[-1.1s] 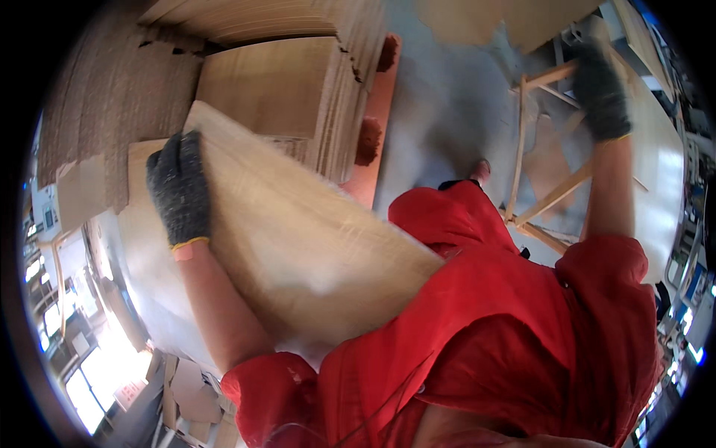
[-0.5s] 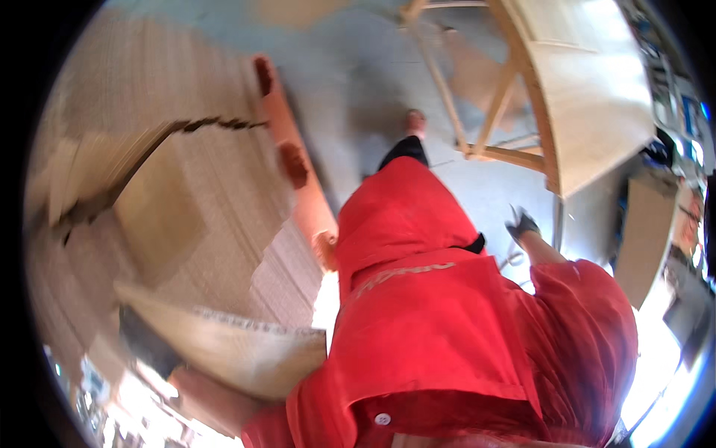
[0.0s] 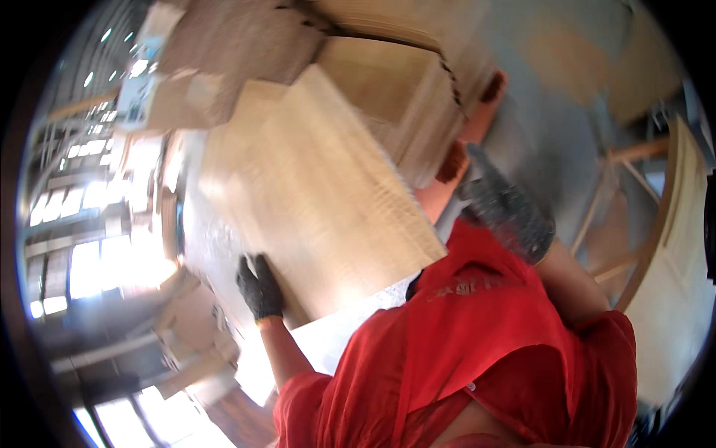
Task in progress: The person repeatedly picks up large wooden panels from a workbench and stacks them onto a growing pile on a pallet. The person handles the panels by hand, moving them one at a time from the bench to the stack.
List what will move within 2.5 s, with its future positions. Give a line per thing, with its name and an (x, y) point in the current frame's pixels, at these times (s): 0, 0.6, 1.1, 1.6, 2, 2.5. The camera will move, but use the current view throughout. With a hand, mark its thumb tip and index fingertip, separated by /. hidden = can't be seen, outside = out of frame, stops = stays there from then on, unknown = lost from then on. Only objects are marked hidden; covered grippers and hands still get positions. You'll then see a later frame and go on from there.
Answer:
light oak wooden panel: (319, 202) (368, 158) (599, 54) outside outside hidden
left hand: (261, 256)/(249, 255) (316, 233)/(304, 224) (521, 41)/(513, 47) outside outside unknown
right hand: (477, 208)/(472, 175) (469, 198)/(479, 141) (641, 114)/(641, 120) (627, 39)/(634, 52) unknown

